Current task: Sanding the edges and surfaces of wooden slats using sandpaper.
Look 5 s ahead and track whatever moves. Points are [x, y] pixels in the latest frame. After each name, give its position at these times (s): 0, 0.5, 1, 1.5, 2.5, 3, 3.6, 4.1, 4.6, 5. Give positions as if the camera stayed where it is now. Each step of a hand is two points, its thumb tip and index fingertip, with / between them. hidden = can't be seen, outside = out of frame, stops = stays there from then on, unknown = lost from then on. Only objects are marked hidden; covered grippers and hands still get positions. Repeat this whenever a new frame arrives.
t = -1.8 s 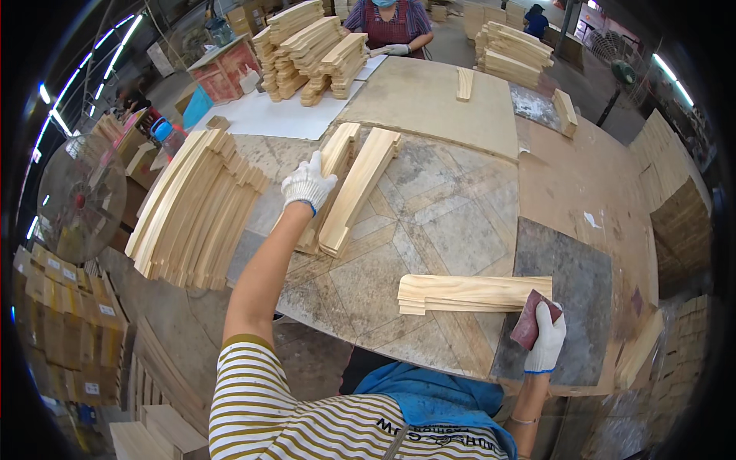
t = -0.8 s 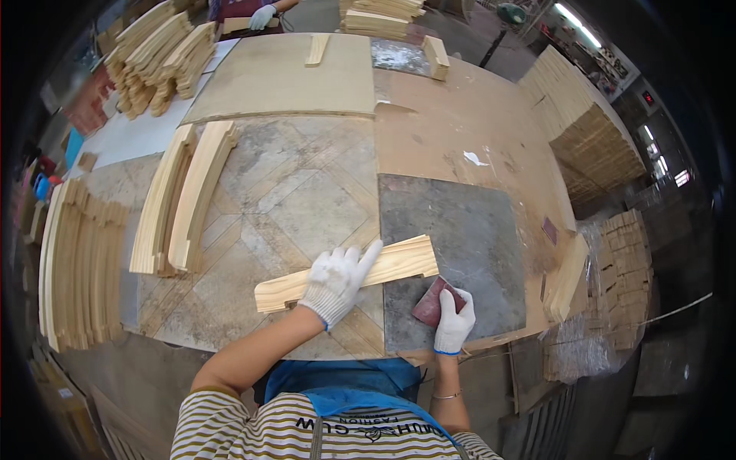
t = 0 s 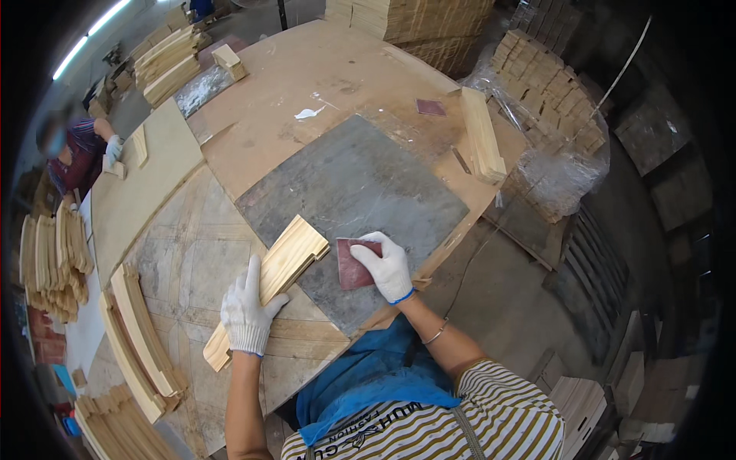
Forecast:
dark red sandpaper: [355, 263] [324, 213] [331, 206] [391, 226] [356, 233] [321, 245] [291, 325] [288, 344] [300, 241] [303, 293]
notched wooden slat: [265, 287] [277, 280] [279, 275] [266, 270] [278, 266] [285, 302] [286, 311] [283, 322] [287, 356] [293, 361]
left hand: [286, 298]/[253, 255] [298, 285]/[271, 244] [297, 281]/[271, 240] [284, 271]/[268, 246] [297, 281]/[264, 241] [300, 317]/[280, 288] [297, 336]/[266, 297] [293, 353]/[268, 309] [260, 342]/[290, 319] [269, 350]/[298, 325]
right hand: [356, 246]/[359, 243] [321, 198]/[332, 193] [332, 186]/[340, 184] [392, 207]/[391, 207] [353, 219]/[356, 209] [311, 230]/[312, 219] [280, 296]/[277, 283] [276, 307]/[273, 301] [292, 223]/[297, 213] [293, 282]/[302, 277]

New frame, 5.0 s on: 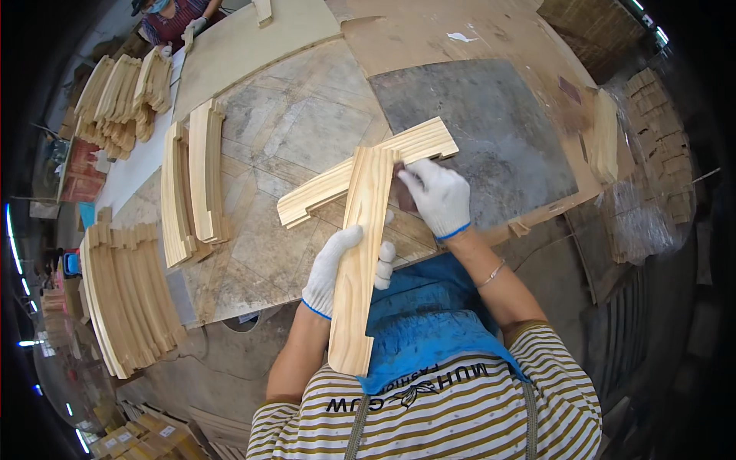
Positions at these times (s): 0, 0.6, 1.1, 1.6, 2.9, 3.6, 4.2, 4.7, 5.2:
dark red sandpaper: [406, 190] [425, 156] [363, 274] [409, 171] [425, 196] [406, 224] [397, 179] [417, 222] [430, 220]
notched wooden slat: [360, 255] [360, 258] [360, 254] [366, 194] [366, 75] [315, 95] [266, 140] [278, 139] [286, 117]
left hand: [355, 227]/[391, 217] [358, 230]/[385, 220] [351, 226]/[366, 219] [352, 157]/[371, 163] [377, 116]/[364, 94] [335, 125]/[343, 106] [260, 149]/[277, 116] [241, 134]/[268, 109] [219, 125]/[251, 88]
right hand: [402, 175]/[412, 174] [426, 127]/[430, 123] [368, 276]/[366, 267] [401, 144]/[397, 135] [414, 172]/[419, 167] [390, 205]/[389, 192] [391, 156]/[393, 155] [400, 198]/[398, 194] [427, 197]/[424, 196]

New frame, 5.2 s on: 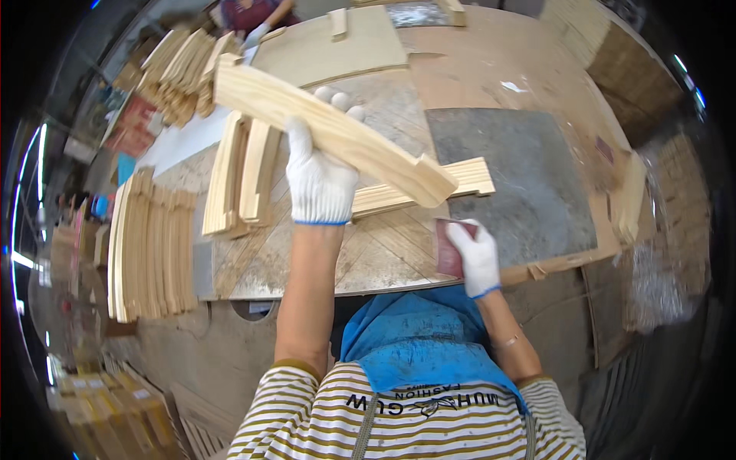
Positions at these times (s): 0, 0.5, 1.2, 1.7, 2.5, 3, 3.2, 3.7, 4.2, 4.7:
dark red sandpaper: [450, 247] [443, 219] [441, 227] [422, 236] [435, 156] [515, 174] [489, 176] [518, 221] [401, 252] [397, 265]
notched wooden slat: [336, 131] [370, 150] [375, 141] [362, 162] [388, 211] [418, 188] [419, 194] [408, 202] [270, 196] [207, 189]
left hand: [277, 126]/[308, 99] [333, 126]/[363, 120] [345, 125]/[367, 126] [344, 133]/[365, 137] [374, 215]/[381, 207] [419, 202]/[412, 169] [423, 221]/[426, 174] [411, 213]/[427, 184] [303, 205]/[286, 188] [208, 176]/[196, 169]
right hand: [450, 225]/[447, 224] [446, 208]/[458, 181] [441, 209]/[448, 184] [438, 208]/[441, 196] [448, 150]/[455, 142] [520, 155]/[522, 157] [494, 161]/[501, 163] [509, 205]/[496, 200] [392, 231]/[385, 219] [386, 249]/[381, 241]

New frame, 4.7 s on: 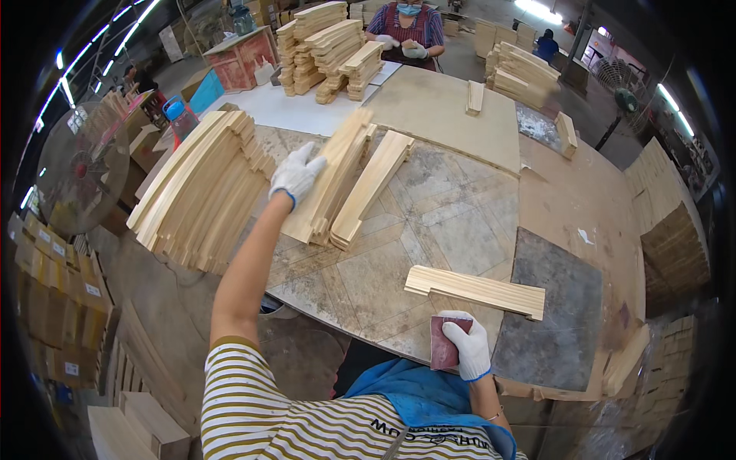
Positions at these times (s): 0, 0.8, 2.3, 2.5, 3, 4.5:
dark red sandpaper: [445, 344] [461, 340] [547, 320] [526, 290] [541, 319] [512, 323]
notched wooden slat: [325, 176] [346, 168] [337, 175] stops
notched wooden slat: [371, 186] [371, 186] [474, 285] [470, 288] [484, 285] [456, 352]
left hand: [328, 163]/[314, 146] [349, 175]/[337, 137] [482, 297]/[492, 274] [476, 307]/[487, 270] [483, 307]/[488, 266] [474, 326]/[480, 344]
right hand: [445, 327]/[442, 317] [468, 322]/[466, 318] [561, 308]/[557, 306] [539, 279]/[538, 282] [554, 309]/[558, 304] [522, 310]/[525, 314]

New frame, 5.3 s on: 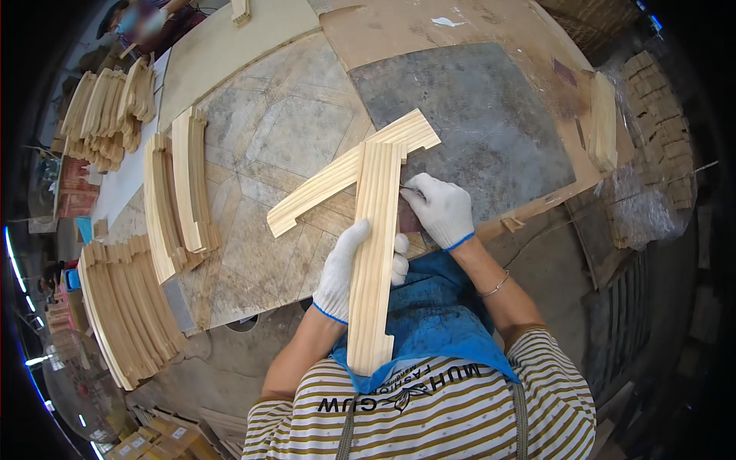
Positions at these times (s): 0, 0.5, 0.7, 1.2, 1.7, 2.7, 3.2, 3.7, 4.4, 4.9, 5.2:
dark red sandpaper: [409, 212] [406, 193] [417, 204] [432, 116] [421, 197] [434, 158] [426, 156] [427, 123] [492, 120] [468, 147] [440, 115]
notched wooden slat: [375, 253] [374, 253] [376, 253] [374, 253] [378, 255] [377, 254] [345, 237] [362, 217] [367, 156] stops
left hand: [363, 219]/[394, 222] [363, 218]/[394, 223] [363, 219]/[394, 224] [364, 220]/[393, 226] [365, 221]/[395, 227] [361, 224]/[398, 233] [368, 202]/[372, 183] [352, 187]/[355, 167] [374, 173]/[358, 134] [371, 179]/[358, 137] [371, 179]/[359, 136]
right hand: [408, 186]/[415, 182] [405, 184]/[411, 180] [416, 179]/[422, 175] [430, 97]/[433, 98] [419, 170]/[424, 165] [432, 138]/[430, 134] [421, 134]/[421, 129] [415, 98]/[413, 92] [492, 99]/[493, 98] [466, 119]/[475, 121] [446, 98]/[456, 98]

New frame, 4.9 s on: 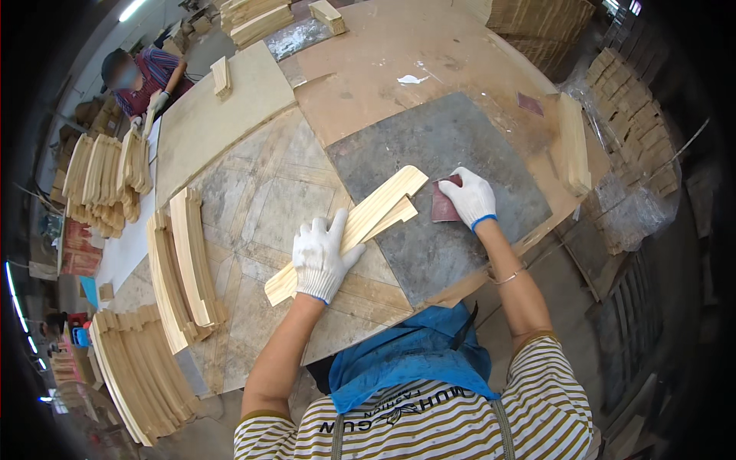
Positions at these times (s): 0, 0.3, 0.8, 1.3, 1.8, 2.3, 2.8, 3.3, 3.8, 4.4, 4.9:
dark red sandpaper: [445, 201] [416, 175] [461, 182] [425, 193] [398, 222] [421, 217] [403, 247] [402, 252] [408, 231] [429, 213] [421, 223]
notched wooden slat: [348, 231] [349, 229] [349, 216] [347, 228] [343, 246] [363, 306] [372, 302] [373, 301] [376, 300] [211, 285] [177, 274]
left hand: [358, 247]/[341, 210] [358, 248]/[342, 210] [341, 225]/[336, 209] [355, 254]/[334, 215] [345, 288]/[325, 245] [344, 285]/[381, 287] [350, 293]/[387, 293] [350, 294]/[384, 293] [354, 290]/[390, 290] [207, 286]/[201, 262] [184, 278]/[153, 272]
right hand: [439, 175]/[449, 173] [419, 158]/[429, 155] [462, 163]/[465, 164] [425, 172]/[435, 173] [396, 199]/[399, 196] [420, 198]/[426, 190] [395, 226]/[402, 219] [396, 227]/[401, 219] [410, 202]/[415, 197] [427, 190]/[430, 189] [420, 202]/[422, 199]

